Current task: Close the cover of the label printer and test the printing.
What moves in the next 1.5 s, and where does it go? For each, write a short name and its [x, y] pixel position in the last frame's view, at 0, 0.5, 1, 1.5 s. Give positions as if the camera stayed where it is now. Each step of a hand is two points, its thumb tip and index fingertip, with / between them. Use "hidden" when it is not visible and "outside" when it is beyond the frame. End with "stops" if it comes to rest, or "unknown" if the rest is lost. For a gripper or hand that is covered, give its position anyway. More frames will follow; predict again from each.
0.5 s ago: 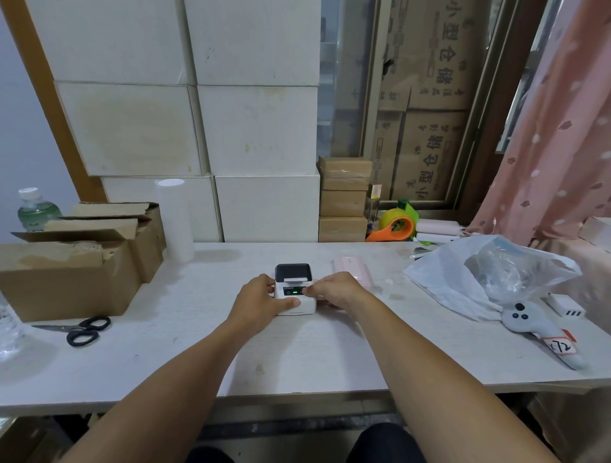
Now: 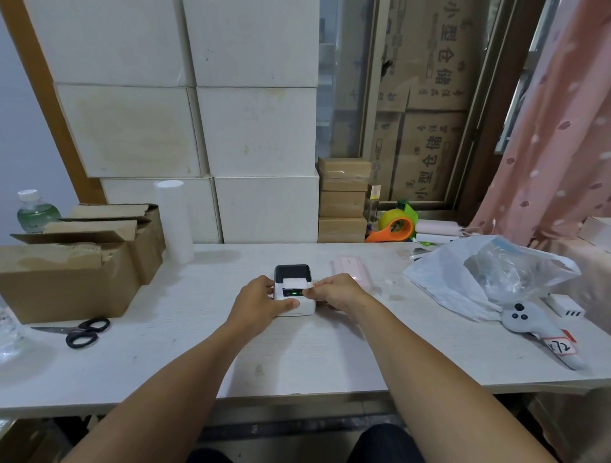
left hand: [297, 302]/[279, 289] [298, 302]/[280, 288] [297, 302]/[279, 288] [283, 304]/[275, 286]

